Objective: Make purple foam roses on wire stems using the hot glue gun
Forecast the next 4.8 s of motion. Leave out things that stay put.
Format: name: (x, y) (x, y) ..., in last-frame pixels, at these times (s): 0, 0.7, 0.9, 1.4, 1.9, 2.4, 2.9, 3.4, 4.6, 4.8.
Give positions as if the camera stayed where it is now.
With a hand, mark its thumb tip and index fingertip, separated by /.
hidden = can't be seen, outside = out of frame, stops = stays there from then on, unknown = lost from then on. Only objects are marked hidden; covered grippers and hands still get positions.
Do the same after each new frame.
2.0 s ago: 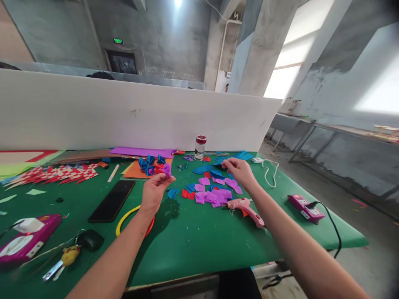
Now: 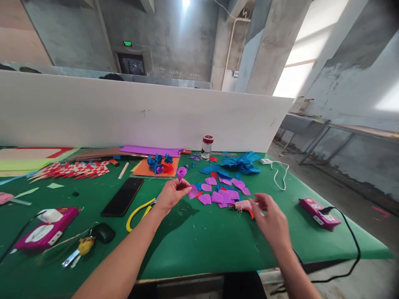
purple foam rose on wire stem: (181, 173) (188, 179) (196, 185) (198, 191) (199, 192) stops
purple foam petal: (193, 193) (196, 200) (198, 207) (194, 210) stops
pink hot glue gun: (246, 206) (252, 206) (249, 204) (225, 210) (216, 209) (212, 209) stops
left hand: (192, 188)/(190, 189) (197, 196)/(194, 196) (199, 203)/(196, 203) (192, 206)/(191, 208) stops
right hand: (249, 201)/(253, 197) (255, 210)/(257, 215) (254, 211)/(251, 211) (226, 218)/(226, 216) (219, 218)/(217, 212) (216, 220)/(214, 211) stops

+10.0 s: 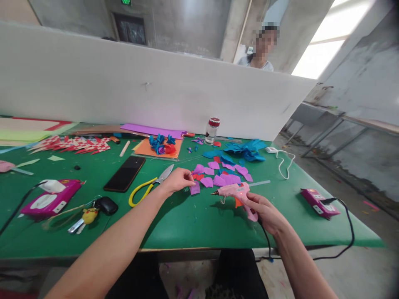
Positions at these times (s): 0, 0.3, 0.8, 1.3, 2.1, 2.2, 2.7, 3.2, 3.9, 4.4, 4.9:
purple foam rose on wire stem: (199, 169) (196, 163) (191, 157) (176, 147) (186, 149) (186, 148) (191, 152) (186, 151) (188, 162) (189, 158) (187, 153)
purple foam petal: (195, 189) (198, 186) (194, 179) (185, 167) (201, 159) (204, 157) (209, 152) (205, 147) (196, 151) stops
pink hot glue gun: (239, 194) (245, 197) (250, 195) stops
left hand: (196, 185)/(193, 185) (199, 182)/(193, 181) (195, 175)/(189, 175) (184, 164)/(180, 164) (184, 157)/(185, 158) (184, 155)/(185, 158) (191, 160)/(188, 163) (188, 162)/(189, 163) (187, 163)/(191, 163) (190, 163)/(191, 168) (190, 163)/(190, 170)
right hand: (241, 197)/(239, 201) (248, 199)/(247, 199) (217, 178)/(214, 177) (198, 184)/(198, 194) (206, 160)/(203, 168) (210, 158)/(207, 166) (216, 153)/(211, 162) (212, 150)/(204, 158) (203, 153)/(197, 154) (201, 154)/(193, 157) (202, 154)/(194, 160)

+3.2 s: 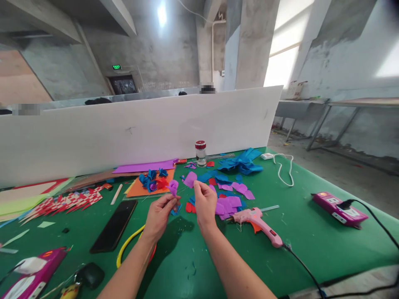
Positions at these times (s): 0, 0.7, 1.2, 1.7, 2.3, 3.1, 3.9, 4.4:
purple foam rose on wire stem: (173, 188) (175, 202) (177, 196) (174, 191) (173, 190) (175, 190) stops
purple foam petal: (190, 179) (180, 188) stops
left hand: (177, 200)/(179, 200) (174, 204)/(179, 201) (178, 202)/(181, 207) (179, 201)/(180, 209) (181, 202)/(182, 205) stops
right hand: (198, 182)/(192, 191) (188, 189)/(182, 190) (186, 189)/(181, 194) (188, 189)/(183, 196) (188, 189)/(180, 193) (187, 189)/(180, 200) (186, 188)/(179, 199) (186, 188)/(178, 197)

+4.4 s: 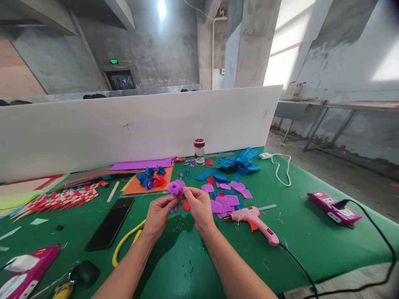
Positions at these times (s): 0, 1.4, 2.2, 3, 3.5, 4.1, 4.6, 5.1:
left hand: (179, 200)/(181, 205) (178, 200)/(182, 200) (179, 199)/(182, 199) (173, 197)/(175, 194) (172, 198)/(174, 192) (174, 198)/(176, 192) (174, 198)/(175, 192) (172, 198)/(172, 193)
right hand: (184, 187)/(176, 196) (179, 191)/(174, 193) (176, 196)/(174, 191) (174, 199)/(177, 187) (172, 200)/(175, 190) (172, 201)/(175, 190) (172, 201)/(176, 191) (173, 200)/(175, 196)

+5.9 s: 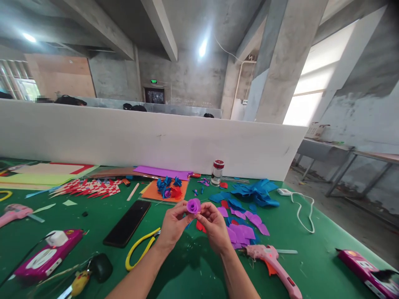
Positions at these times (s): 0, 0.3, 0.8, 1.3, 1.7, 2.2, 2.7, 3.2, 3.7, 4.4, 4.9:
purple foam rose on wire stem: (194, 206) (192, 205) (191, 202) (189, 202) (191, 204) (202, 213) (195, 215) (200, 219) (196, 221) (194, 222) (191, 223)
left hand: (198, 215)/(199, 210) (197, 213)/(198, 210) (197, 211)/(196, 212) (195, 212)/(194, 215) (198, 212)/(199, 208) (187, 205)/(188, 206) (191, 212)/(188, 220) (192, 217)/(190, 226) (190, 219)/(189, 225) (188, 217)/(189, 220) (187, 212)/(185, 222)
right hand: (197, 215)/(200, 211) (199, 212)/(200, 208) (198, 210)/(198, 207) (194, 213)/(195, 208) (197, 211)/(197, 211) (205, 217)/(208, 217) (200, 220)/(203, 218) (204, 222)/(206, 221) (201, 223)/(204, 222) (200, 224)/(202, 222) (199, 225)/(201, 222)

